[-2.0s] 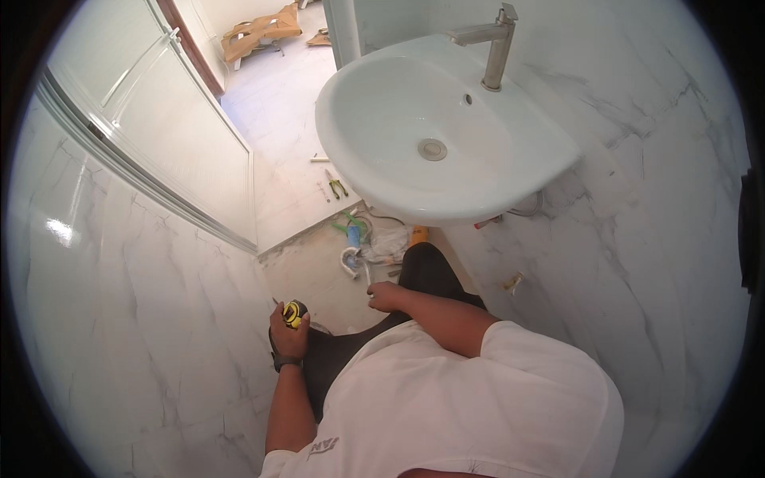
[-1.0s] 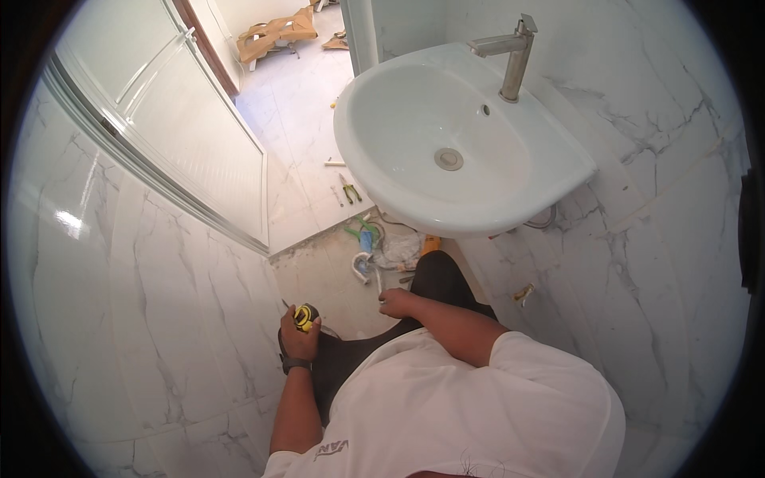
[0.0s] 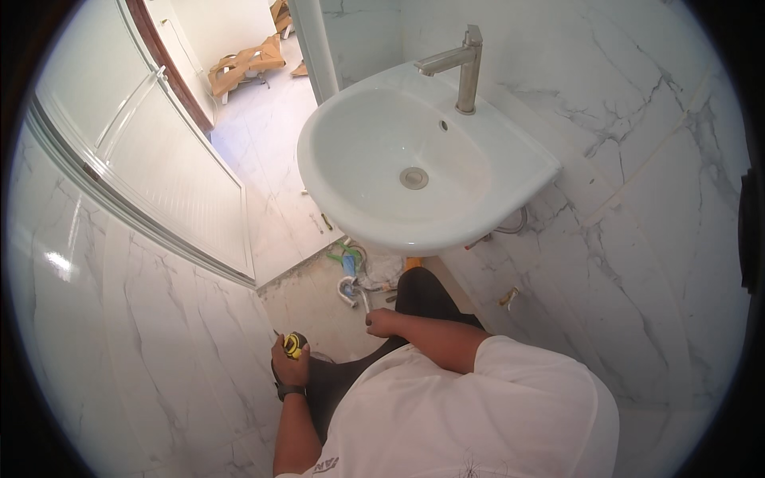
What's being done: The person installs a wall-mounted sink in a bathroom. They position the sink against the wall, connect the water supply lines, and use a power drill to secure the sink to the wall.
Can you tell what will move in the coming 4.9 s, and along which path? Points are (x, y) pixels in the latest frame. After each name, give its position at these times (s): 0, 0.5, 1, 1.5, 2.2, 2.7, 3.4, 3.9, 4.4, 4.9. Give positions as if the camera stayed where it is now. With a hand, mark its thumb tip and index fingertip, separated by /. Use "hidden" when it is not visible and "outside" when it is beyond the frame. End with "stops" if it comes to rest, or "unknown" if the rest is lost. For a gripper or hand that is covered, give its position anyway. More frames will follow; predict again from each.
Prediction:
right hand: (369, 333)/(369, 325) (368, 332)/(368, 325) (367, 333)/(367, 327) (365, 329)/(363, 322) (530, 218)/(564, 180) (526, 217)/(557, 180) (525, 221)/(552, 186) (528, 229)/(540, 197) (515, 254)/(509, 228) (459, 278)/(462, 260)

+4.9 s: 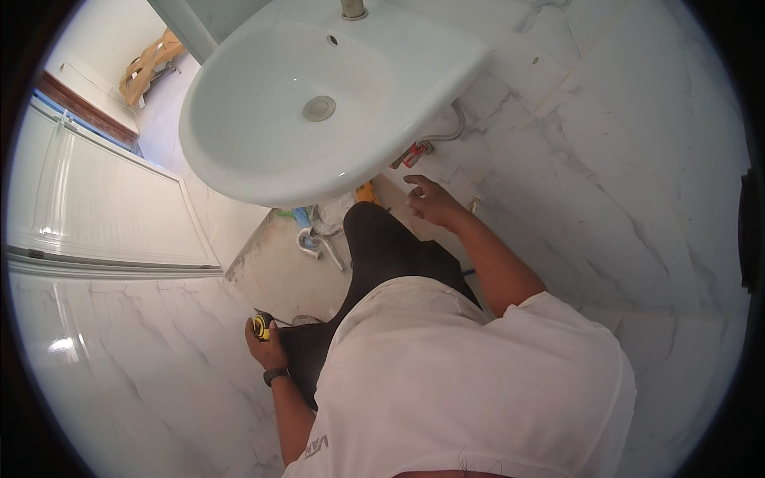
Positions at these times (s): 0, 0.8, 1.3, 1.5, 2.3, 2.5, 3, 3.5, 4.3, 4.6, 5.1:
yellow and black tape measure: (262, 325) (263, 325) (264, 325) (263, 325) (323, 288) (320, 284) (305, 276) (311, 258) (287, 283) (312, 283) (317, 276)
left hand: (271, 323)/(250, 320) (273, 323)/(251, 319) (273, 322)/(251, 318) (272, 321)/(250, 317) (336, 296)/(316, 268) (333, 293)/(313, 266) (280, 267)/(309, 257) (283, 248)/(317, 240) (301, 280)/(285, 270) (326, 297)/(297, 276) (336, 296)/(318, 280)
right hand: (407, 202)/(407, 181) (380, 190)/(388, 163) (396, 199)/(396, 166) (402, 207)/(401, 173) (388, 203)/(387, 164) (389, 201)/(393, 175) (368, 211)/(372, 207) (346, 233)/(343, 222) (283, 255)/(279, 273) (293, 254)/(289, 274) (297, 252)/(295, 265)

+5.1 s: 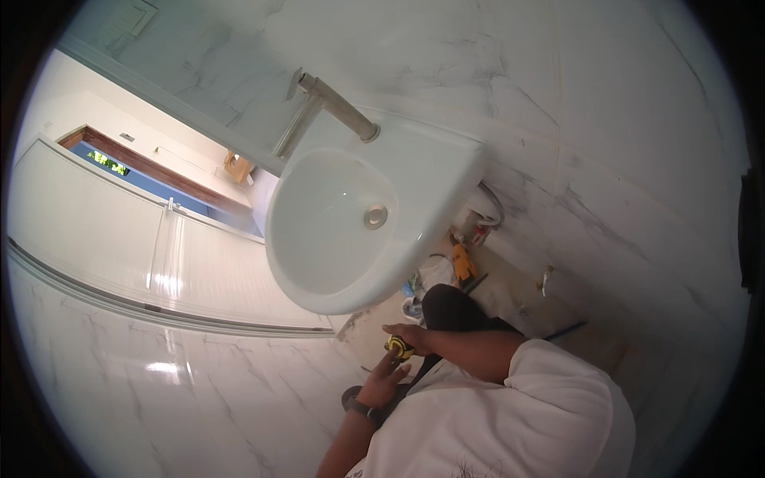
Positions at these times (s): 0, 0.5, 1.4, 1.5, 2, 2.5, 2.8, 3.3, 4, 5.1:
yellow and black tape measure: (398, 347) (394, 347) (390, 346) (389, 347) (382, 350) (362, 340) (309, 353) (228, 327) (197, 227) (216, 121)
left hand: (407, 366)/(398, 350) (404, 364)/(399, 350) (405, 367)/(398, 352) (405, 367)/(399, 352) (413, 354)/(404, 351) (396, 348)/(400, 351) (349, 361)/(353, 363) (274, 334)/(275, 347) (230, 243)/(240, 247) (214, 127)/(219, 120)
right hand: (384, 326)/(384, 336) (389, 328)/(389, 338) (391, 328)/(394, 335) (393, 328)/(395, 335) (405, 346)/(402, 334) (396, 345)/(412, 328) (349, 355)/(363, 353) (238, 313)/(252, 310) (222, 215)/(227, 216) (236, 130)/(244, 132)

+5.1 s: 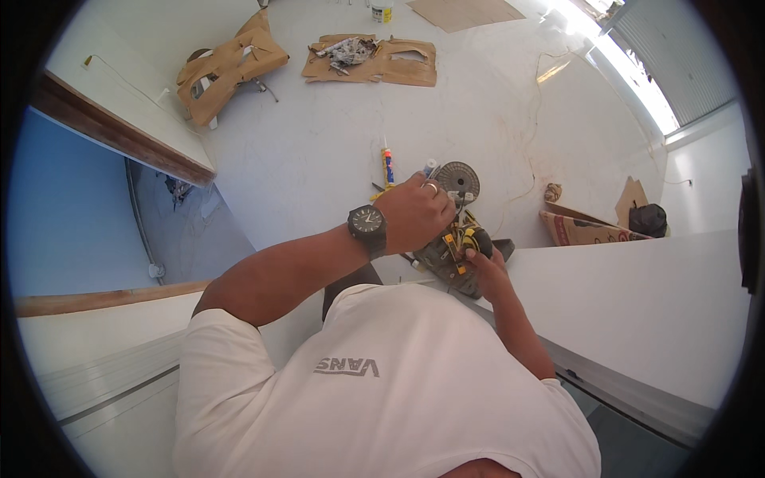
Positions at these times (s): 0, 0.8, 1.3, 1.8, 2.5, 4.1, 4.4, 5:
yellow and black tape measure: (475, 244) (369, 158) (394, 209) (426, 263) (438, 263) stops
left hand: (431, 221)/(440, 204) (373, 138)/(375, 130) (322, 161)/(318, 153) (237, 150)/(230, 142) (327, 133)/(328, 126) (435, 278)/(435, 267) (461, 314)/(464, 307) (527, 330)/(517, 313)
right hand: (467, 248)/(463, 244) (387, 143)/(393, 152) (403, 212)/(402, 217) (434, 263)/(433, 267) (396, 277)/(392, 286) (390, 406)/(382, 403) (399, 428)/(394, 427) (472, 395)/(468, 395)

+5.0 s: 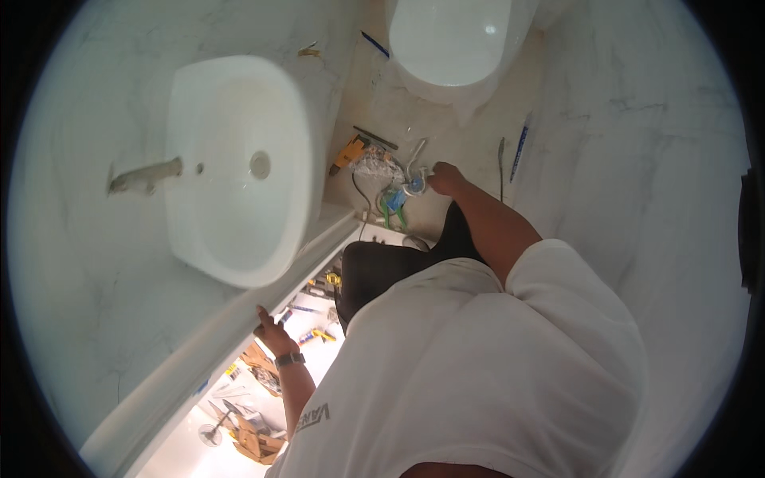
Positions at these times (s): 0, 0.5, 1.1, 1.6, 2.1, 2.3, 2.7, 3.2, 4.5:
chrome P-trap drain pipe: (415, 177) (416, 156) (416, 183) (417, 185) (410, 173) (399, 145) (290, 55) (238, 168) hidden
left hand: (257, 308)/(261, 314) (264, 305)/(249, 323) (265, 309)/(248, 327) (264, 307)/(248, 325) (283, 301)/(263, 318) (283, 294)/(264, 317) (280, 283)/(266, 314) stops
right hand: (428, 178)/(436, 174) (404, 169)/(410, 167) (414, 171)/(410, 163) (418, 181)/(418, 179) (412, 167)/(409, 161) (413, 136)/(405, 128) (359, 47)/outside (241, 163)/(228, 139) (359, 312)/(347, 319)

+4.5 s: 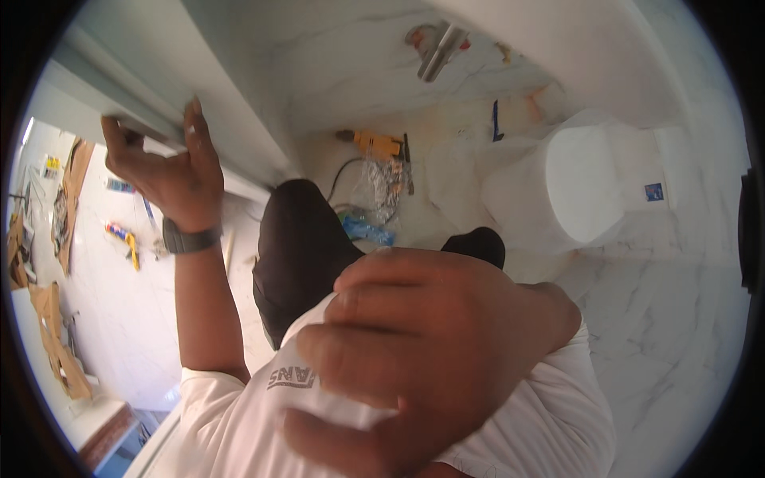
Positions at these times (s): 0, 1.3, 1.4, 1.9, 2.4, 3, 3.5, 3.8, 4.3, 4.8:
clear plastic bag: (381, 186) (381, 186) (381, 186) (381, 186) (381, 186) (381, 186) (371, 201) (333, 194) (315, 177) (314, 204)
blue plastic wrapper: (366, 231) (366, 231) (366, 231) (366, 231) (366, 231) (366, 231) (366, 231) (344, 250) (323, 231) (305, 243)
left hand: (197, 106)/(112, 115) (280, 186)/(205, 144) (356, 228)/(318, 159) (363, 123)/(375, 134) (406, 142)/(386, 132) (349, 188)/(338, 175) (316, 212)/(303, 194) (331, 220)/(304, 184) (320, 190)/(301, 163) (299, 205)/(310, 197)
right hand: (327, 384)/(296, 388) (370, 182)/(365, 192) (368, 191)/(364, 190) (337, 219)/(340, 183) (371, 128)/(328, 136) (403, 154)/(410, 156) (377, 190)/(386, 175) (351, 172)/(356, 165) (324, 197)/(322, 193) (389, 188)/(399, 189)

